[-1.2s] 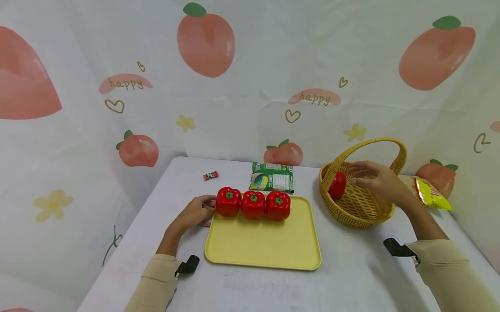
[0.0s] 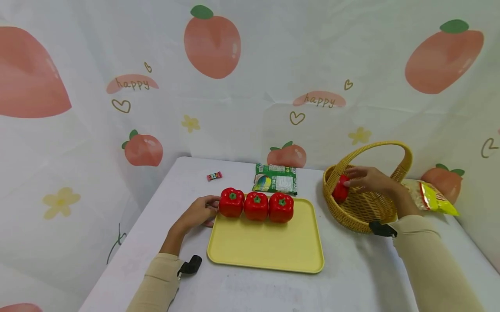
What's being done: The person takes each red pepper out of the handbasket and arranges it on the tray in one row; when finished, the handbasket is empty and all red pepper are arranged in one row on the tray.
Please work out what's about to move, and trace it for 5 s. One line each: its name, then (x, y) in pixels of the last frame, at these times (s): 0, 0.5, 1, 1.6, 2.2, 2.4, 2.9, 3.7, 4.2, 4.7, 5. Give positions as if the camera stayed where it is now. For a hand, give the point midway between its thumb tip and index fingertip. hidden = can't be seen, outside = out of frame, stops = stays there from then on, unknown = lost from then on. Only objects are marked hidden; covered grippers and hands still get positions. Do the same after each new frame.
red bell pepper: (340, 188) (340, 188) (341, 189) (347, 190) (354, 191) (357, 190) (361, 190) (347, 194) (329, 199) (317, 203) (311, 206)
right hand: (344, 178) (342, 181) (343, 185) (351, 184) (359, 187) (362, 185) (366, 187) (351, 192) (331, 197) (318, 203) (313, 207)

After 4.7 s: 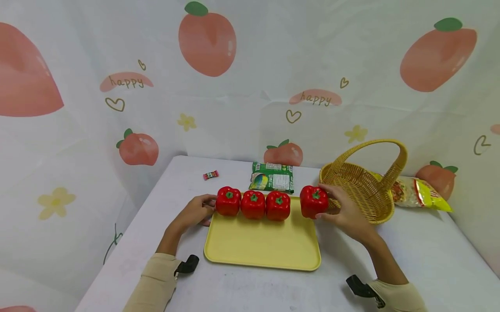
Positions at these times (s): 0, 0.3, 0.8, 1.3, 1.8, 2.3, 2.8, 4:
red bell pepper: (313, 201) (308, 204) (304, 207) stops
left hand: (213, 205) (213, 205) (213, 205) (214, 205) (214, 205) (214, 205) (209, 198) (194, 166)
right hand: (315, 202) (310, 205) (306, 208) (305, 208) (305, 209) (309, 206) (379, 204) (406, 174)

